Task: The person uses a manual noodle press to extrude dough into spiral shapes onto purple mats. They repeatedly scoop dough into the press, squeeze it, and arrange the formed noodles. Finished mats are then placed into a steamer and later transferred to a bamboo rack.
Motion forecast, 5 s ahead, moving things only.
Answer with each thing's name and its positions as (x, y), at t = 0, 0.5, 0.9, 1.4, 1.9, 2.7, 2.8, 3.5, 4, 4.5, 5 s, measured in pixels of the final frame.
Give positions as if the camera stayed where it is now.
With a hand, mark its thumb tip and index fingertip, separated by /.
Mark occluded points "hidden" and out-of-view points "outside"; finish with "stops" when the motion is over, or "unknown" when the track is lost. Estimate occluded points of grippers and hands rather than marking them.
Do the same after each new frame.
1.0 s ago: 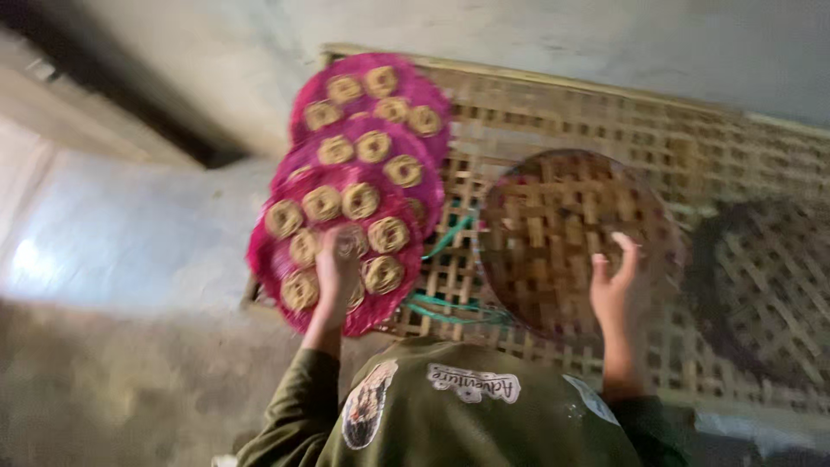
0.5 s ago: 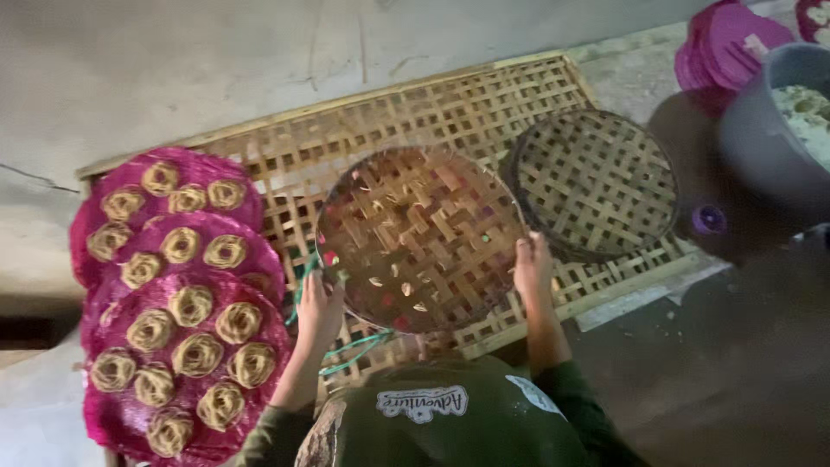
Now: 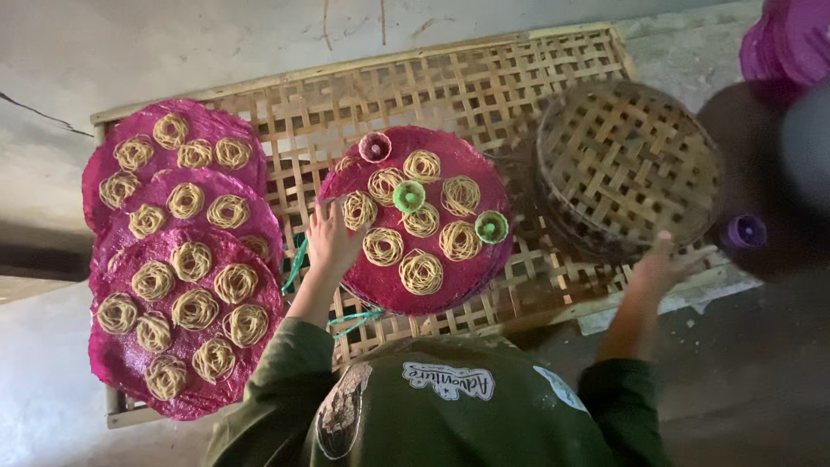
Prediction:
round woven bamboo tray: hidden hidden hidden hidden hidden hidden hidden hidden (385, 208) (401, 215) (558, 145)
red mat with noodle spirals: (415, 221) (415, 221) (415, 221) (415, 221) (415, 221) (415, 221) (415, 217) (415, 207) (199, 149) (223, 160) (223, 160)
small pink plastic cup: (375, 147) (375, 147) (474, 174) (605, 209) (744, 247) hidden hidden hidden hidden hidden hidden
small green plastic cup: (409, 196) (396, 176) (376, 143) hidden hidden hidden hidden hidden hidden hidden hidden
small green plastic cup: (490, 227) (504, 226) (500, 234) (538, 266) (762, 240) (763, 226) stops
left hand: (373, 220)/(342, 186) (414, 183)/(390, 144) (397, 146)/(364, 106) (500, 290)/(503, 218) (382, 253)/(358, 218) (343, 225)/(309, 207) (336, 224)/(303, 207) (326, 183)/(317, 172) outside (318, 243)/(304, 214) (357, 214)/(336, 186)
right hand: (684, 213)/(728, 223) (481, 221)/(511, 187) (476, 232)/(508, 204) (527, 270)/(546, 238) (733, 234)/(798, 226) (552, 193)/(562, 178) (509, 186)/(518, 168) (465, 162)/(476, 156) (288, 128)/(303, 90) (462, 198)/(484, 179) (646, 199)/(644, 193)

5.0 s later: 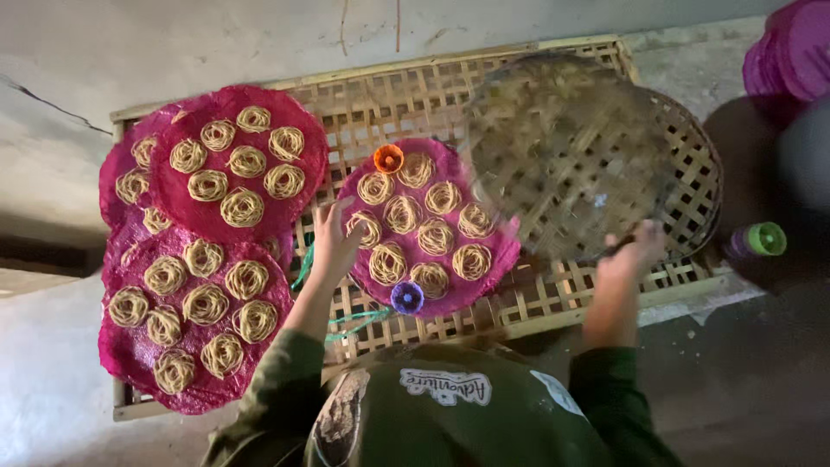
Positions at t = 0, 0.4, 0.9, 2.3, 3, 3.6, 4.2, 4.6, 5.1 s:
round woven bamboo tray: (568, 156) (620, 149) stops
purple mat with noodle spirals: (425, 227) (425, 227) (425, 227) (425, 227) (425, 227) (419, 218) (410, 212) (322, 190) (208, 236)
small orange plastic cup: (388, 158) (388, 158) (377, 152) (805, 244) hidden hidden hidden hidden hidden
small blue-violet plastic cup: (407, 297) (409, 297) (363, 280) (769, 249) hidden hidden hidden hidden hidden
small pale green plastic cup: hidden (487, 188) (390, 152) outside (758, 236) stops
left hand: (371, 218)/(351, 189) (425, 314)/(411, 266) (384, 287)/(368, 257) (353, 271)/(338, 247) (346, 247)/(317, 225) (339, 222)/(329, 210) (352, 199)/(339, 192) (254, 206)/(254, 191) (225, 282)/(255, 277)
right hand: (654, 211)/(652, 205) (539, 191)/(583, 166) (382, 164)/(376, 113) (776, 217)/outside unknown

